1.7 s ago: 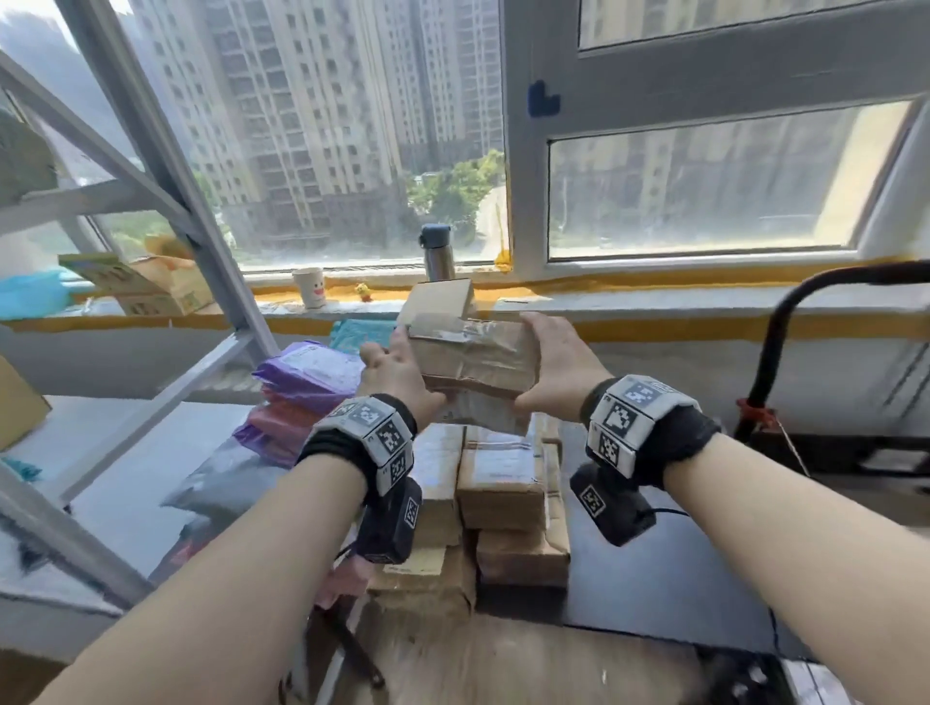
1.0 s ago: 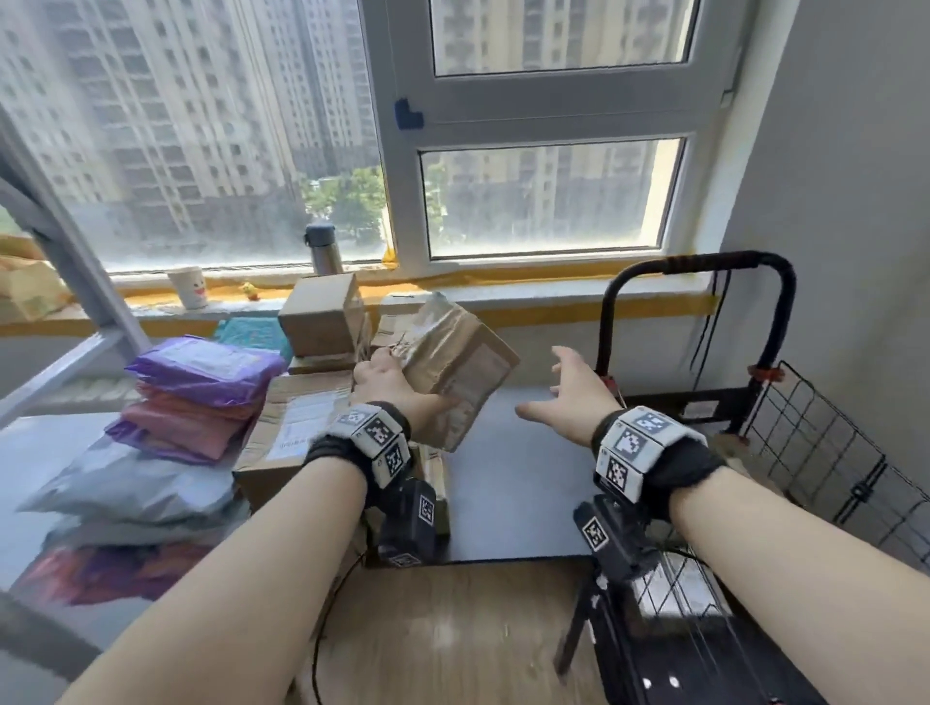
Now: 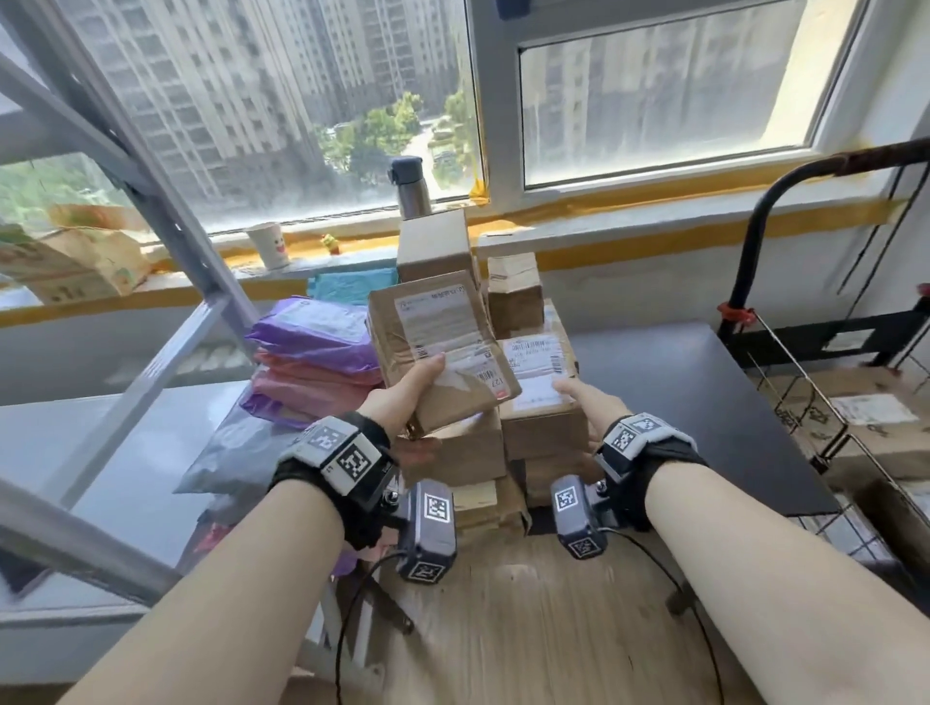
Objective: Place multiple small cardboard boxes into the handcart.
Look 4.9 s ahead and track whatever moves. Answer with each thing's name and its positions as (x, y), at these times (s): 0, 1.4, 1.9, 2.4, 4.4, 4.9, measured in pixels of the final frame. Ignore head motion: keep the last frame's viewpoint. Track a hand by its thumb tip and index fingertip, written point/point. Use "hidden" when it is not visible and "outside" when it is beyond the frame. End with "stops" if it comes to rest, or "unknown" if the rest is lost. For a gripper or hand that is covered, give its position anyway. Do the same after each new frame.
small taped cardboard box: (440, 349) outside outside outside (836, 596) (844, 594)
small cardboard box with white barcode label: (539, 390) outside outside outside hidden (910, 593)
left hand: (447, 364)/(427, 397) outside outside outside/(869, 459) (855, 607)/(816, 598) (849, 604)/(822, 597)
right hand: (543, 384)/(567, 403) outside outside outside unknown

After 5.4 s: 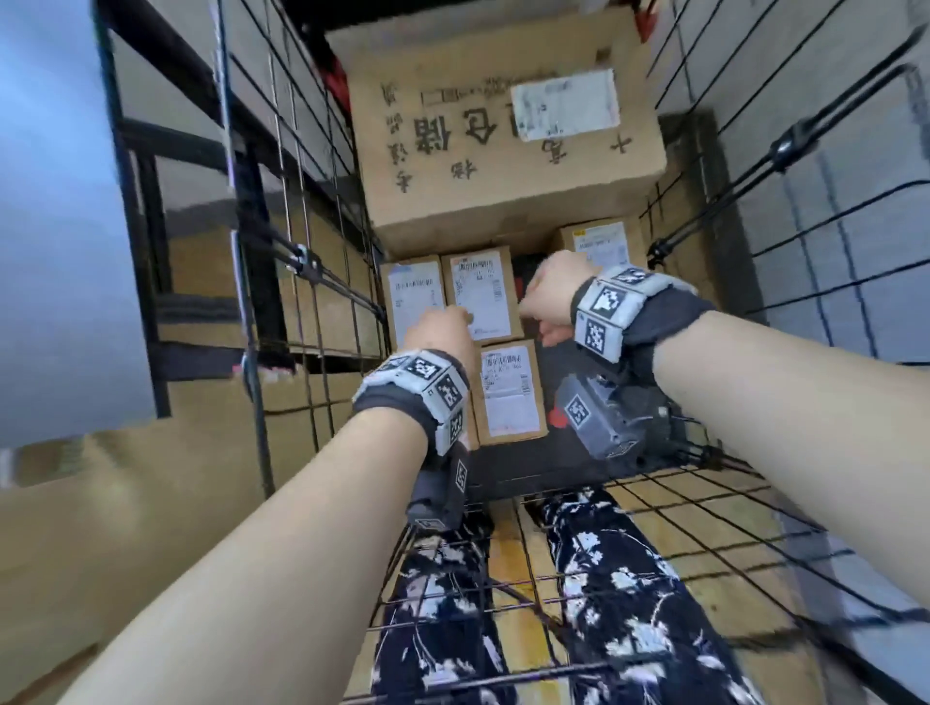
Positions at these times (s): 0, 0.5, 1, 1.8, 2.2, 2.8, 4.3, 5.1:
larger cardboard box with blue-edged white label: hidden hidden outside outside outside outside hidden (632, 176)
left hand: (459, 337)/(463, 316) (327, 196)/(368, 173) unknown
right hand: (512, 298)/(520, 310) (477, 141)/(496, 153) unknown

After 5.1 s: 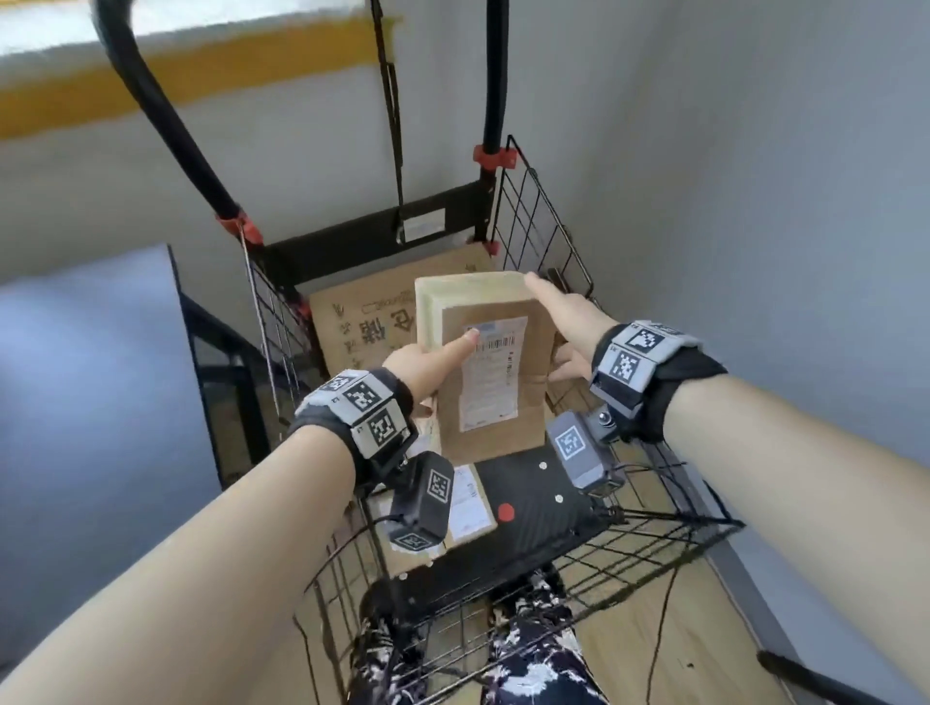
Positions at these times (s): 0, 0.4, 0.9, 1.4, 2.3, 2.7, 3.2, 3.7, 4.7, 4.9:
larger cardboard box with blue-edged white label: (487, 366) (491, 428) (399, 449) (404, 445) (398, 429) (400, 430) (398, 433) (396, 433) (413, 427) (413, 427)
small cardboard box with yellow-marked label: (514, 394) (514, 394) (514, 394) (514, 394) (514, 394) (511, 398) (484, 411) (475, 415) (489, 414) (489, 414)
left hand: (475, 343)/(448, 361) (471, 384)/(461, 422) (375, 431)/(363, 445) (386, 441)/(361, 450) (405, 443)/(369, 431) (425, 439)/(393, 411) (426, 443)/(396, 414) (425, 442)/(397, 415) (412, 409)/(394, 396) (399, 412)/(394, 407)
right hand: (516, 274)/(542, 303) (490, 371)/(514, 381) (406, 411)/(422, 421) (419, 434)/(410, 406) (429, 413)/(441, 389) (495, 409)/(517, 389) (475, 442)/(491, 395) (489, 429)/(503, 387) (473, 401)/(480, 384) (460, 405)/(465, 388)

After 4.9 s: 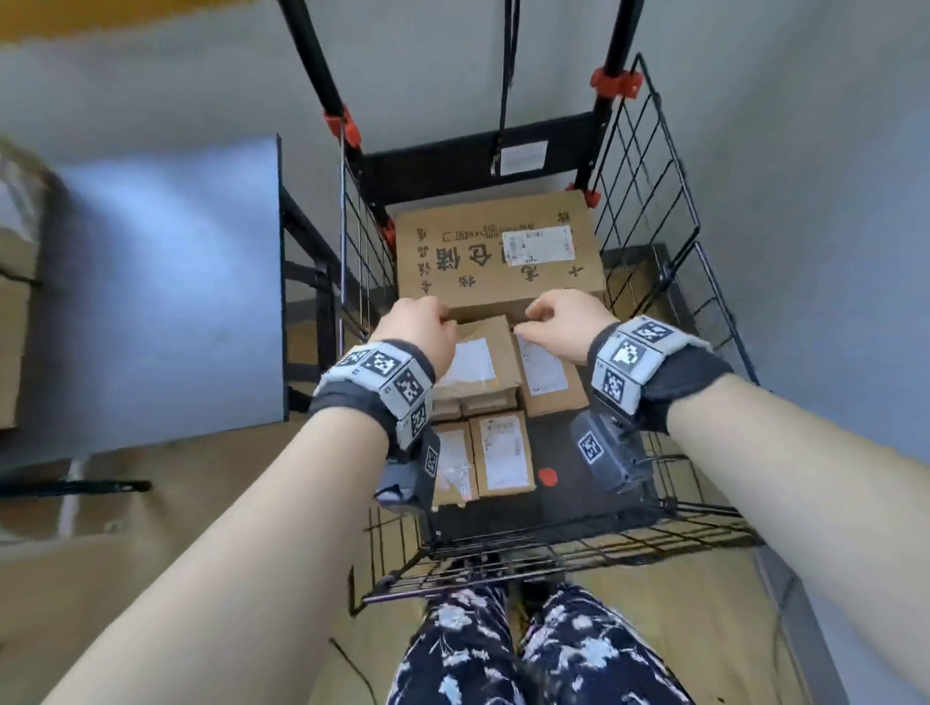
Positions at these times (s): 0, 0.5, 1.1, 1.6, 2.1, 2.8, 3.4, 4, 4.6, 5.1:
flat cardboard box with yellowish label: hidden outside outside outside outside outside outside (205, 512) (550, 246) (571, 333)
left hand: (449, 315)/(447, 314) (215, 231)/(245, 228) outside outside outside outside outside (78, 524)/(126, 425) (511, 228)/(505, 241) (507, 326)/(487, 321)
right hand: (514, 323)/(525, 311) (361, 234)/(380, 213) outside outside outside outside outside (259, 634)/(407, 430) (584, 286)/(627, 225) (602, 334)/(606, 321)

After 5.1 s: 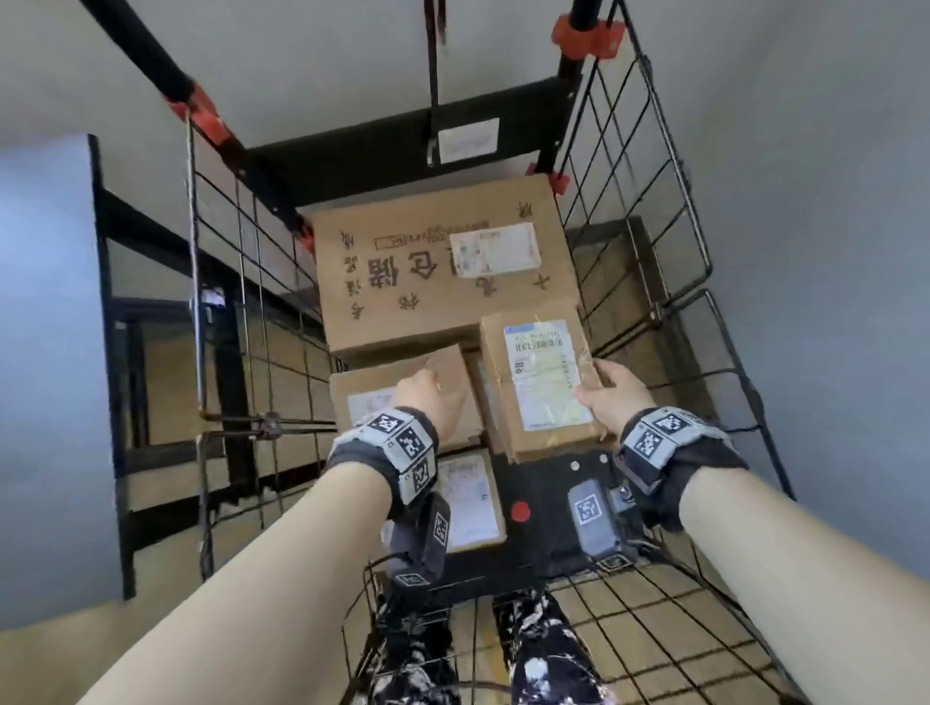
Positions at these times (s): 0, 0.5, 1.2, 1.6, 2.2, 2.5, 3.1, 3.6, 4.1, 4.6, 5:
flat cardboard box with yellowish label: (541, 379) (515, 390) (514, 387) (512, 386) (514, 395) stops
left hand: (458, 389)/(435, 374) (472, 429)/(431, 377) (430, 436)/(432, 370) (461, 441)/(433, 370) (442, 397)/(410, 360) (330, 387)/(306, 351) unknown
right hand: (578, 387)/(583, 364) (539, 407)/(554, 377) (542, 402)/(558, 364) (539, 407)/(532, 354) (491, 396)/(499, 357) (402, 407)/(420, 358) unknown

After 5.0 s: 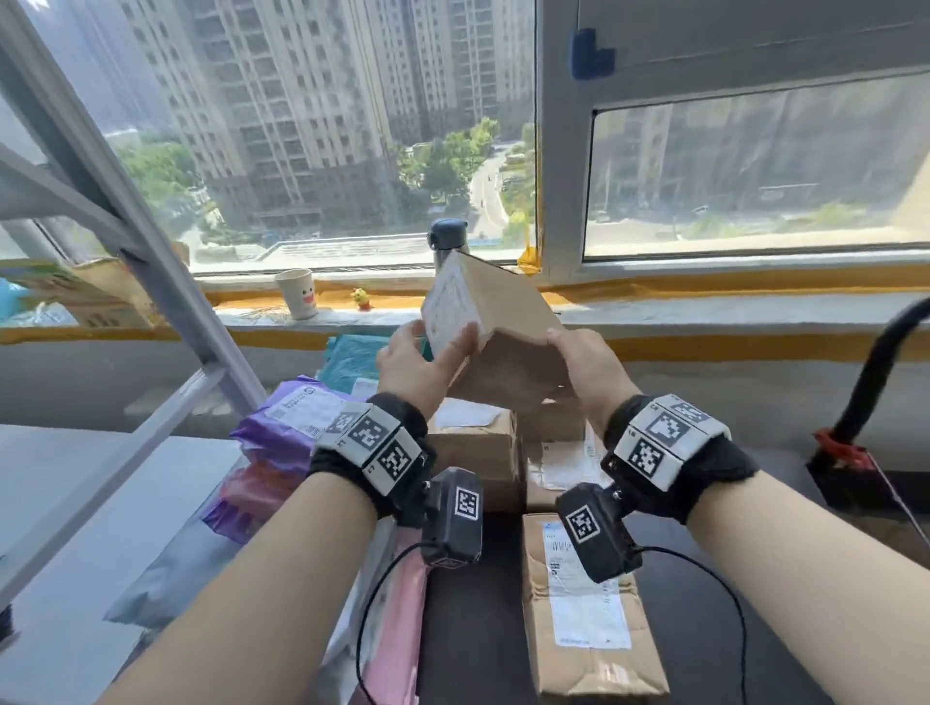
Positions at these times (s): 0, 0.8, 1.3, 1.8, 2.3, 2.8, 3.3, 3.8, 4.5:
tall plain cardboard box with side label: (494, 330) outside outside outside outside outside outside outside outside
left hand: (475, 319)/(432, 322) outside/(888, 598) unknown
right hand: (538, 318)/(546, 343) outside unknown

